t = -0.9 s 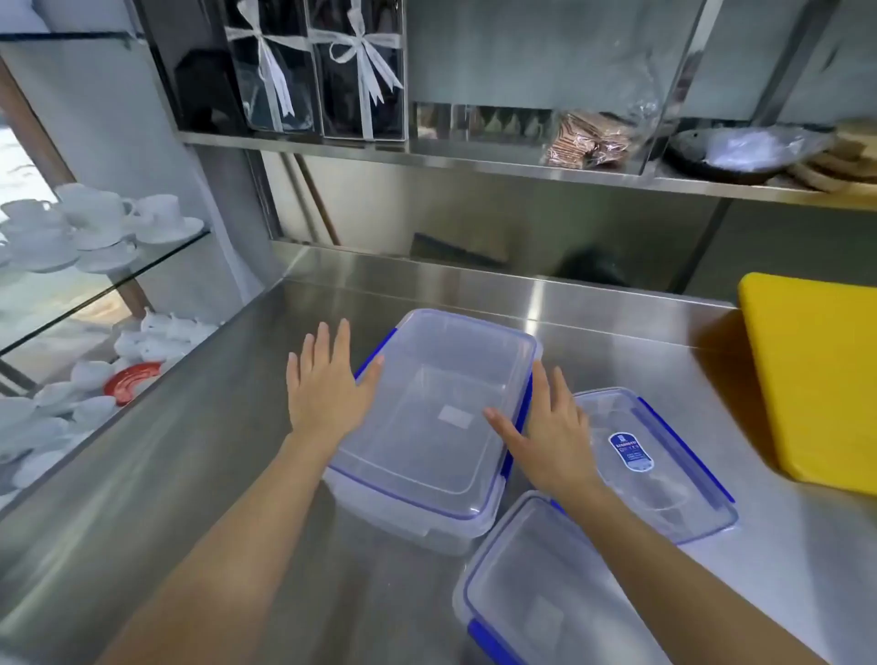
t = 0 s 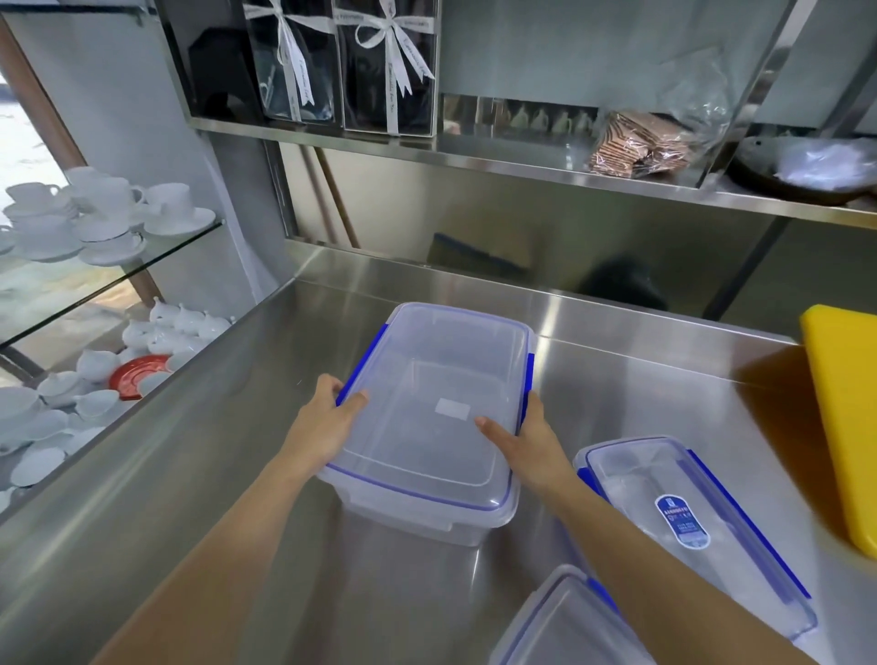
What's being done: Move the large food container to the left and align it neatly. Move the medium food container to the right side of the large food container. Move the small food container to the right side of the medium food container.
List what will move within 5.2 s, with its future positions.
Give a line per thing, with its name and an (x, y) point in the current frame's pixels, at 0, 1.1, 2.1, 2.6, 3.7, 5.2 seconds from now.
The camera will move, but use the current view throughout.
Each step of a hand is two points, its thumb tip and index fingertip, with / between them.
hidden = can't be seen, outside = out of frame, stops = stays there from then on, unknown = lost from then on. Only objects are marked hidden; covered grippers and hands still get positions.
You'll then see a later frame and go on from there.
large clear container with blue clips: (433, 411) (436, 348) (415, 350) stops
clear container with blue label: (689, 535) (689, 535) (658, 511) (662, 505) (581, 426) (580, 363)
small clear container with blue clips: (569, 633) (569, 633) (569, 633) (569, 633) (569, 633) (606, 631)
left hand: (365, 388)/(350, 398) (446, 318)/(424, 296) (630, 454)/(611, 434) (632, 592)/(600, 443) (581, 495)/(547, 425) (626, 596)/(562, 497)
right hand: (474, 414)/(506, 386) (527, 357)/(559, 337) (677, 485)/(714, 488) (710, 614)/(722, 477) (621, 507)/(645, 454) (653, 626)/(683, 580)

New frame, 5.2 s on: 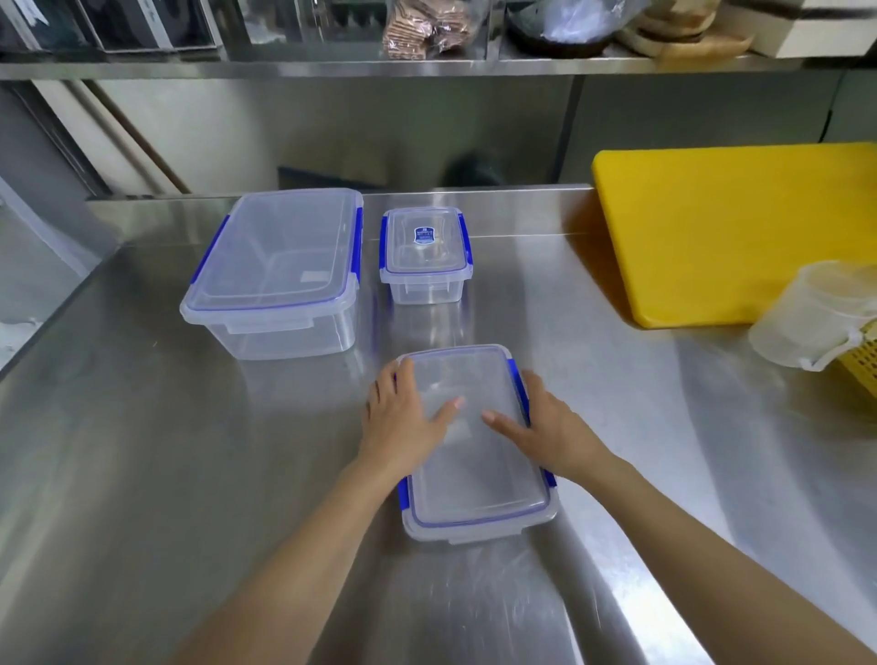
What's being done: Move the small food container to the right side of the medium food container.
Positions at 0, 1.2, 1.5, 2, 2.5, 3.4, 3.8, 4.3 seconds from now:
large clear container with blue clips: (278, 265) (278, 265) (278, 265) (278, 265) (278, 265) (278, 265) (278, 265) (255, 160)
clear container with blue label: (425, 250) (425, 250) (425, 250) (425, 250) (425, 250) (364, 241) (385, 238) (385, 238)
small clear container with blue clips: (473, 439) (528, 261) (528, 229) (562, 206) (567, 188) (471, 184) stops
left hand: (463, 397)/(408, 348) (516, 318)/(499, 270) (516, 291)/(502, 248) (544, 279)/(534, 238) (532, 241)/(511, 216) (364, 254)/(325, 237) (272, 239)/(244, 224) (284, 261)/(255, 242)
right hand: (482, 409)/(510, 377) (555, 327)/(561, 276) (540, 292)/(561, 249) (574, 259)/(594, 237) (560, 250)/(587, 221) (384, 285)/(392, 237) (300, 291)/(320, 251) (289, 282)/(334, 246)

